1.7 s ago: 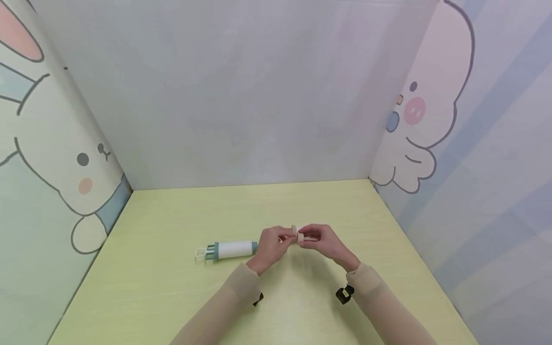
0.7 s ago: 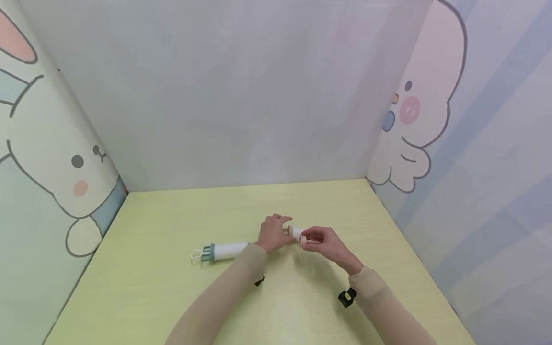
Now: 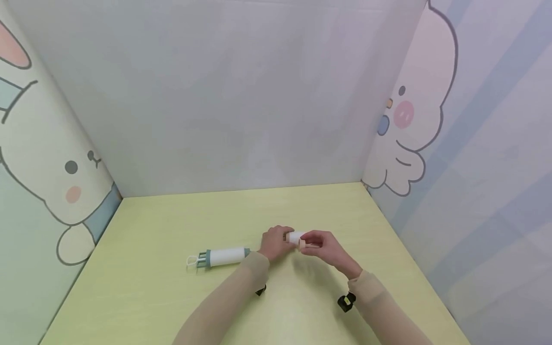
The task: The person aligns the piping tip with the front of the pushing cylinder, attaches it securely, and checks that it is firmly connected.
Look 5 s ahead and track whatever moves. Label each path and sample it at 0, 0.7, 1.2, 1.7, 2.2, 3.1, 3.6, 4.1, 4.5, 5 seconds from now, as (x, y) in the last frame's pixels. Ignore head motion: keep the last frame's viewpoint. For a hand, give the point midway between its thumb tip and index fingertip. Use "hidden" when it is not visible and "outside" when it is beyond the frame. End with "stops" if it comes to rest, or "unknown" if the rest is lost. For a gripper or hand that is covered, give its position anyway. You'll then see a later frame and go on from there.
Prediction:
white pushing cylinder with pink collar: (295, 237) (294, 234) (284, 234) (277, 241) stops
left hand: (296, 240) (292, 238) (278, 239) (271, 244) stops

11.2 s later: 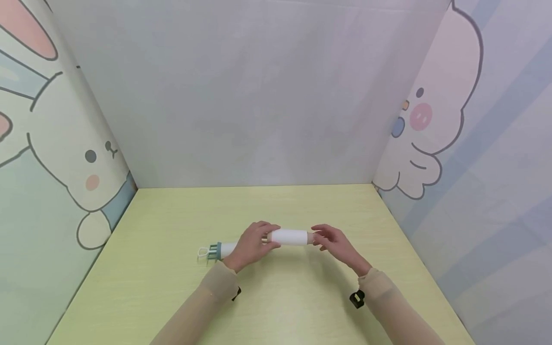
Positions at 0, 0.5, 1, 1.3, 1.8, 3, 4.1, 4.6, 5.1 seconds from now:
white pushing cylinder with pink collar: (286, 237) (286, 236) (286, 237) (287, 237) (291, 239) (305, 242) (310, 246) stops
pink piping tip: (312, 238) (313, 237) (312, 237) (313, 238) (316, 240) (329, 242) (332, 246) stops
left hand: (280, 240) (279, 239) (280, 240) (280, 240) (284, 242) (299, 245) (303, 248) stops
right hand: (313, 236) (311, 242) (310, 241) (311, 241) (314, 242) (328, 243) (330, 246) stops

